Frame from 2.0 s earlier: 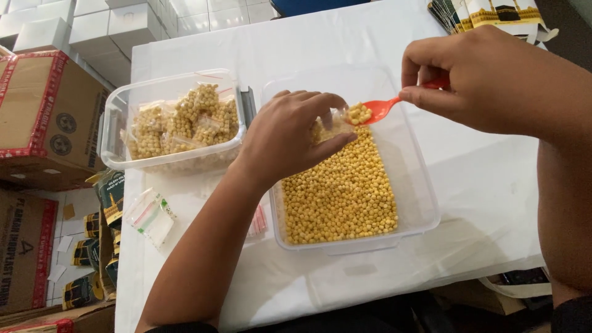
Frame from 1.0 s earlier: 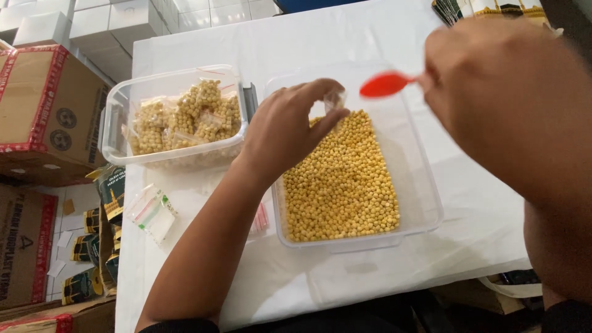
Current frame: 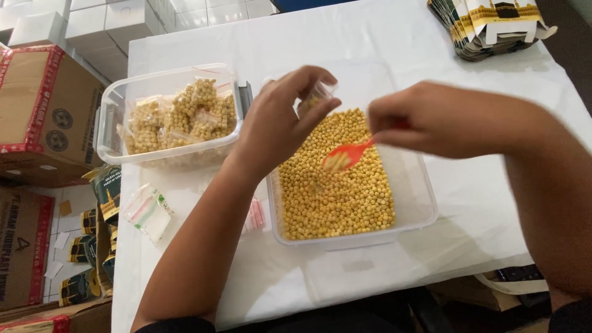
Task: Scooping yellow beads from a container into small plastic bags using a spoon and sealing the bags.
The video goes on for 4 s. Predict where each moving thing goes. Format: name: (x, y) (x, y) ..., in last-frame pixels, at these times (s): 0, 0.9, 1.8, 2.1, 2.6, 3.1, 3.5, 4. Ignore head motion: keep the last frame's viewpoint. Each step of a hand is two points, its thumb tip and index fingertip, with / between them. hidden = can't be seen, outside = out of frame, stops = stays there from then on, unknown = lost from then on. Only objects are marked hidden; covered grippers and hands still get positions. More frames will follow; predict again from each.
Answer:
orange plastic spoon: (364, 147) (395, 88) (398, 90) (346, 167) (336, 175) stops
small clear zip bag: (316, 97) (329, 116) (323, 111) (323, 114) (317, 114) (328, 98) (325, 95) (328, 99)
left hand: (337, 101)/(331, 90) (351, 125)/(341, 101) (341, 109)/(322, 105) (346, 115)/(316, 112) (341, 113)/(308, 106) (319, 81)/(317, 87) (317, 79)/(318, 80) (324, 85)/(316, 93)
right hand: (376, 144)/(393, 145) (408, 85)/(422, 84) (411, 89)/(426, 85) (360, 151)/(369, 166) (335, 118)/(333, 110) (344, 74)/(347, 80) (337, 81)/(340, 83) (326, 89)/(335, 90)

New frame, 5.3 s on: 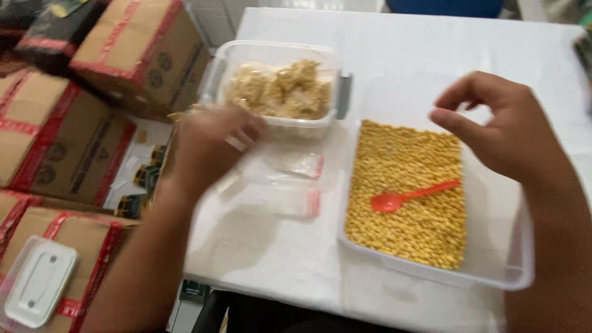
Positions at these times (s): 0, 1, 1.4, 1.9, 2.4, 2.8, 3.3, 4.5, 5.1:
small clear zip bag: hidden (305, 153) (483, 97) (475, 82) (458, 94) (466, 77) (464, 88) (456, 102) (458, 102)
left hand: (264, 124)/(255, 132) (294, 147)/(290, 151) (476, 80)/(463, 97) (473, 97)/(437, 110) (468, 95)/(436, 118) (459, 91)/(443, 105) (475, 103)/(437, 112) (460, 93)/(441, 111) (460, 93)/(444, 110)
right hand: (433, 113)/(442, 110) (433, 136)/(437, 125) (472, 107)/(485, 118) (452, 94)/(470, 116) (442, 109)/(444, 111) (449, 97)/(455, 108) (458, 102)/(474, 105) (454, 90)/(459, 101) (467, 94)/(465, 102)

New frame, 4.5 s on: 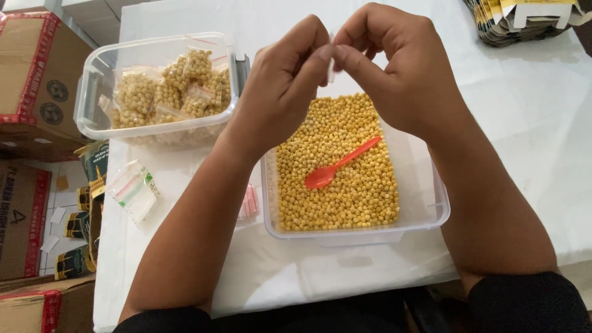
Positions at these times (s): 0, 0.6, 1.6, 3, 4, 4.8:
small clear zip bag: (331, 59) (335, 59) (333, 55) (349, 50) (350, 63) (338, 61)
left hand: (327, 49)/(317, 72) (329, 49)/(322, 71) (329, 46)/(323, 71) (343, 77)/(348, 21) (361, 77)/(347, 48) (356, 78)/(333, 51)
right hand: (327, 47)/(336, 58) (343, 48)/(344, 58) (338, 52)/(341, 57) (352, 38)/(348, 53) (326, 51)/(365, 65) (372, 58)/(367, 83)

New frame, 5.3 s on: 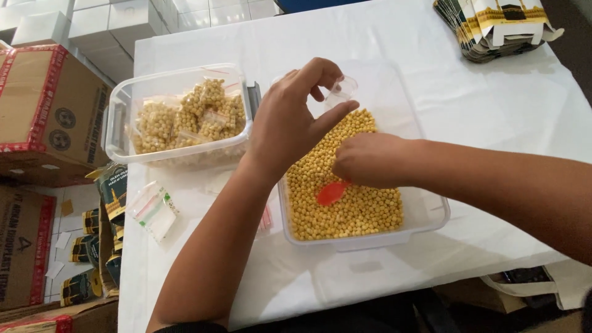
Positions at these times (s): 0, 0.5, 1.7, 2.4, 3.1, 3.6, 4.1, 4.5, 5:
orange plastic spoon: (344, 184) (332, 191) (367, 177) (411, 98) (358, 176) (362, 181) (417, 119) (419, 96) (404, 96)
small clear zip bag: (340, 92) (338, 91) (334, 102) (341, 120) (339, 85) (329, 74) (340, 107) (346, 117) (346, 119)
left hand: (355, 105)/(335, 85) (354, 107)/(335, 79) (357, 117)/(342, 89) (359, 133)/(351, 105) (355, 100)/(331, 77) (344, 82)/(323, 65) (361, 123)/(352, 94) (366, 136)/(352, 103) (363, 138)/(352, 102)
right hand: (358, 168)/(366, 175) (347, 177)/(349, 191) (376, 170)/(381, 181) (422, 94)/(427, 100) (375, 164)/(371, 173) (367, 174)/(391, 178) (426, 118)/(432, 124) (430, 92)/(434, 98) (423, 84)/(439, 92)

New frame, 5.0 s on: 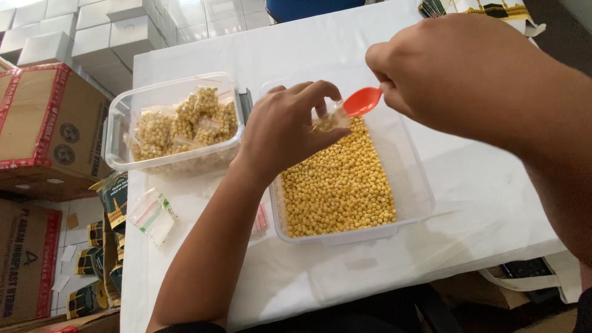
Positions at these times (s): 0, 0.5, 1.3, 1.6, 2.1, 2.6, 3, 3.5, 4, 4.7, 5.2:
orange plastic spoon: (378, 93) (345, 173) (376, 124) (396, 90) (385, 96) (387, 92) (380, 91) (374, 125) (337, 173) stops
small clear zip bag: (331, 118) (318, 88) (313, 97) (323, 114) (323, 116) (324, 116) (326, 117) (321, 108) (317, 115) (326, 98) (329, 102)
left hand: (349, 136)/(336, 102) (333, 94)/(317, 76) (336, 103)/(320, 82) (342, 129)/(332, 100) (345, 130)/(336, 101) (345, 130)/(335, 102) (345, 130)/(335, 102) (339, 109)/(314, 96) (341, 121)/(311, 92) (317, 83)/(312, 90) (317, 88)/(311, 96)
right hand: (400, 81)/(416, 89) (354, 162)/(356, 172) (385, 123)/(382, 129) (413, 88)/(409, 89) (398, 93)/(397, 100) (399, 91)/(397, 93) (390, 90)/(391, 93) (387, 121)/(386, 128) (355, 97)/(341, 103) (338, 79)/(341, 83) (337, 84)/(341, 87)

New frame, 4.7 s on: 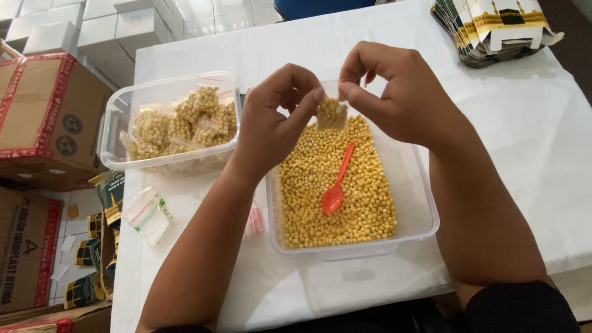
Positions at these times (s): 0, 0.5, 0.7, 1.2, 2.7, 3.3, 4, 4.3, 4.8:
small clear zip bag: (331, 107) (334, 111) (329, 107) (244, 67) hidden hidden hidden hidden hidden
small clear zip bag: hidden hidden hidden hidden hidden (317, 127) (330, 83) (330, 74) (322, 79)
left hand: (322, 91)/(317, 98) (323, 96)/(315, 105) (320, 89)/(310, 100) (240, 62)/(194, 13) (222, 244)/(216, 249) (307, 112)/(312, 117) (348, 101)/(318, 119) (328, 91)/(319, 116) (337, 86)/(311, 110)
right hand: (345, 88)/(348, 92) (343, 93)/(348, 95) (342, 89)/(352, 92) (328, 85)/(341, 100) (327, 98)/(342, 104) (334, 134)/(331, 119) (326, 101)/(342, 107) (321, 109)/(330, 113) (325, 96)/(327, 105)

